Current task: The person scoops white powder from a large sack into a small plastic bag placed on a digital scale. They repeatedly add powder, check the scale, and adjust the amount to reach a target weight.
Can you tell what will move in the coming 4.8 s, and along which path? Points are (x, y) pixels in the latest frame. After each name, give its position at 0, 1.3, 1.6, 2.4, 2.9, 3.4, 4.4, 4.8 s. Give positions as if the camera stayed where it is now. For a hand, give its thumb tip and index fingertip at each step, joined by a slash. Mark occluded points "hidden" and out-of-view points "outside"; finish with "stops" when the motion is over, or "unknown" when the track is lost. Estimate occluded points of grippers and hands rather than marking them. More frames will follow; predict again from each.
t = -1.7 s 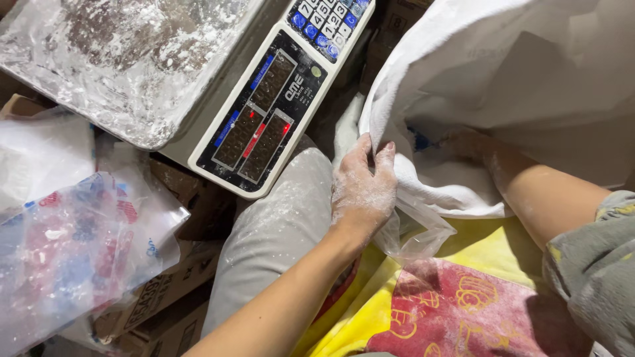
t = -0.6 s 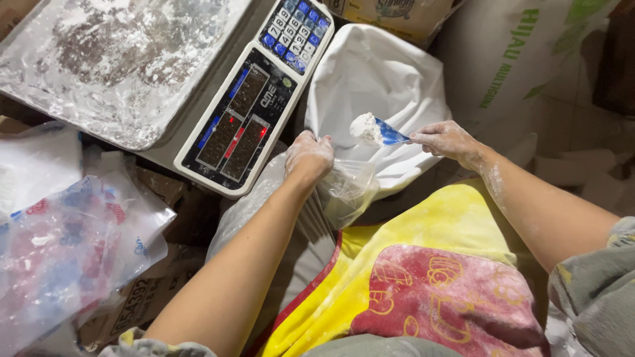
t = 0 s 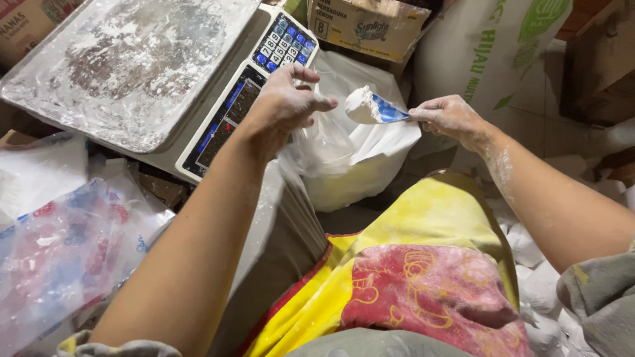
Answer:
blue plastic scoop: (385, 110) (409, 52) (406, 55) (369, 63) (380, 54) (391, 49) (379, 57) (353, 70)
small clear plastic bag: (319, 144) (344, 108) (347, 112) (347, 116) (347, 107) (341, 113) outside outside
left hand: (333, 103)/(316, 82) (358, 63)/(367, 64) (363, 66)/(369, 67) (353, 67)/(370, 58) (347, 55)/(364, 41) (348, 54)/(354, 61) outside outside
right hand: (412, 114)/(411, 122) (450, 42)/(452, 47) (436, 43)/(448, 34) (391, 46)/(380, 28) (414, 55)/(424, 55) (432, 58)/(432, 57) (408, 87)/(402, 93) (380, 98)/(377, 102)

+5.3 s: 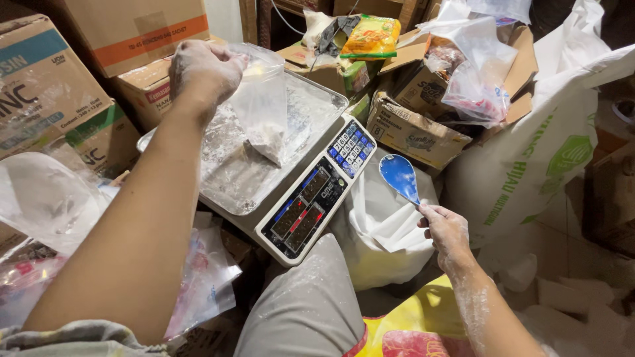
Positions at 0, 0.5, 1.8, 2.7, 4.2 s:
blue plastic scoop: (401, 179) (404, 178) (419, 212) (426, 217) (470, 213)
plain white powder sack: (387, 228) (387, 228) (387, 228) (375, 235) (410, 239)
left hand: (245, 58)/(234, 65) (233, 62)/(243, 71) (392, 207)/(376, 187) (348, 220)/(341, 224) (423, 200)/(413, 208)
right hand: (421, 205)/(418, 210) (423, 205)/(420, 208) (442, 235)/(437, 237) (447, 242)/(442, 245) (490, 240)/(488, 238)

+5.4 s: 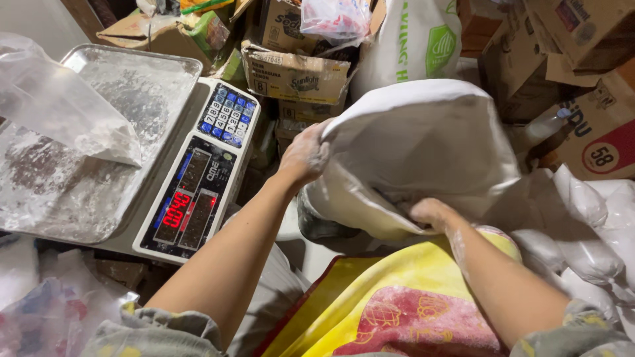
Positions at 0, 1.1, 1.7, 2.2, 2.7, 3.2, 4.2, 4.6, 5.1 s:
blue plastic scoop: (392, 201) (348, 197) (338, 187) (338, 191) (337, 194) (336, 197) (367, 172) (353, 154) (316, 172)
plain white powder sack: (412, 164) (381, 181) (377, 184) (366, 191) (367, 187) (359, 181) (358, 198) (363, 185) (342, 193)
left hand: (325, 142)/(338, 124) (306, 156)/(308, 153) (303, 162)/(302, 162) (295, 185)/(295, 184) (292, 188)/(294, 186) (282, 162)/(276, 159) (289, 206)/(284, 202) (285, 150)/(286, 144) (289, 119)/(300, 125)
right hand: (399, 208)/(400, 212) (370, 207)/(380, 209) (366, 194)/(366, 195) (349, 191)/(351, 191) (346, 196)/(349, 196) (362, 198)/(368, 199) (370, 179)/(378, 182) (374, 172)/(374, 167) (344, 195)/(350, 195)

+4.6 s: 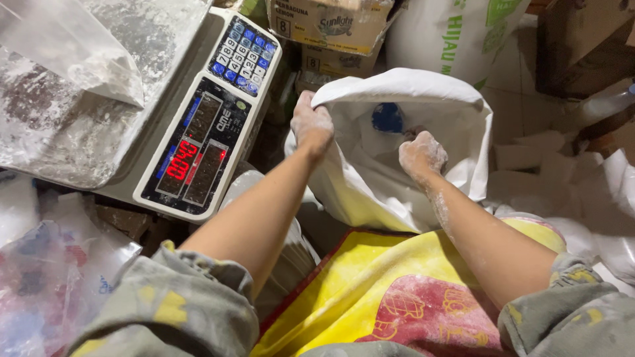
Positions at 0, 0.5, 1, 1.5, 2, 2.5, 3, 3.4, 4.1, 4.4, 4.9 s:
blue plastic scoop: (389, 119) (346, 135) (332, 143) (321, 149) hidden hidden hidden (341, 140) (406, 92) (389, 101) (376, 88)
plain white powder sack: (397, 154) (377, 161) (388, 163) (386, 159) (383, 162) (367, 164) (376, 162) (391, 154) (386, 123) (348, 147) (344, 145)
left hand: (317, 108)/(318, 101) (327, 72)/(337, 81) (345, 70)/(345, 79) (335, 69)/(340, 92) (338, 67)/(342, 96) (333, 78)/(339, 100) (328, 63)/(334, 82) (335, 47)/(347, 61) (310, 53)/(327, 56) (291, 97)/(297, 102) (308, 92)/(293, 92)
right hand: (409, 142)/(410, 136) (374, 163)/(379, 164) (335, 163)/(334, 155) (338, 173)/(341, 167) (304, 164)/(305, 167) (272, 162)/(267, 170) (317, 154)/(314, 163) (360, 144)/(356, 145) (440, 105)/(436, 107) (424, 110)/(419, 112) (412, 97)/(409, 98)

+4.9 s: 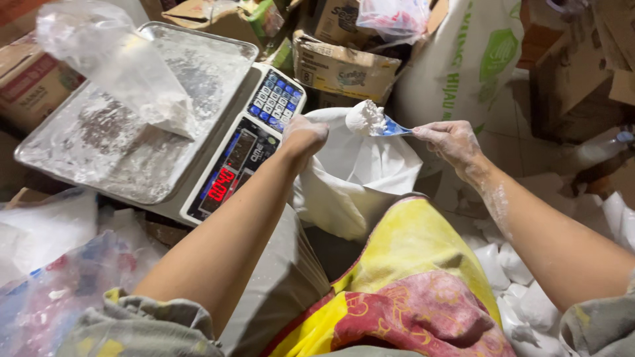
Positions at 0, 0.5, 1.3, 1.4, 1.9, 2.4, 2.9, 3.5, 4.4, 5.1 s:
blue plastic scoop: (383, 125) (347, 85) (340, 101) (342, 101) (378, 105) (403, 96) (385, 110) (377, 119) (353, 134) (357, 125)
small clear plastic bag: (123, 69) (123, 69) (148, 86) (161, 81) (281, 56) (337, 155) (338, 163) (343, 169) (340, 174) (337, 166)
plain white powder sack: (355, 174) (330, 214) stops
left hand: (322, 127)/(309, 128) (194, 39)/(174, 28) (99, 61)/(106, 49) (125, 62)/(123, 39) outside (342, 126)/(345, 106) (349, 131)/(355, 113) (349, 136)/(354, 120) (340, 143)/(333, 120) (336, 135)/(330, 111)
right hand: (416, 132)/(413, 133) (390, 87)/(386, 90) (381, 101)/(379, 103) (384, 102)/(381, 104) (420, 111)/(418, 112) (445, 102)/(444, 103) (429, 109)/(426, 108) (411, 119)/(413, 112) (374, 154)/(381, 153) (389, 152)/(390, 140)

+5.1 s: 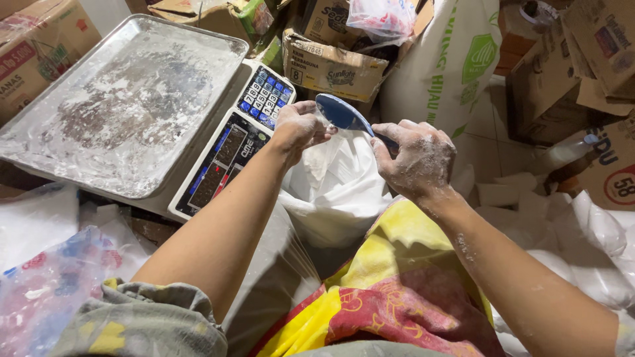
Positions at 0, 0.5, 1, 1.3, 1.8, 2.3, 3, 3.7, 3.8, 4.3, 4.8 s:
blue plastic scoop: (344, 115) (346, 111) (358, 100) (389, 77) (326, 75) (195, 51) (190, 77) (275, 91) (297, 97) (353, 148) (348, 175)
small clear plastic bag: (322, 159) (323, 158) (324, 149) (322, 124) (272, 33) (134, 11) (120, 63) (110, 61) stops
plain white powder sack: (337, 193) (337, 193) (337, 193) (337, 193) (337, 193) (337, 193) (337, 193) (337, 193) (337, 193) (337, 193) (348, 151)
left hand: (322, 128)/(316, 104) (325, 128)/(319, 102) (325, 119)/(322, 92) (320, 94)/(314, 69) outside outside outside (239, 52)/(230, 34) (273, 66)/(266, 53) (315, 113)/(307, 106) (307, 164)/(294, 130)
right hand: (375, 142)/(376, 130) (374, 139)/(374, 129) (393, 131)/(390, 123) (419, 117)/(414, 114) (365, 108)/(365, 118) (253, 82)/(254, 95) (248, 100)/(253, 114) (317, 122)/(306, 129) (336, 128)/(326, 136) (388, 160)/(381, 170) (370, 179)/(372, 183)

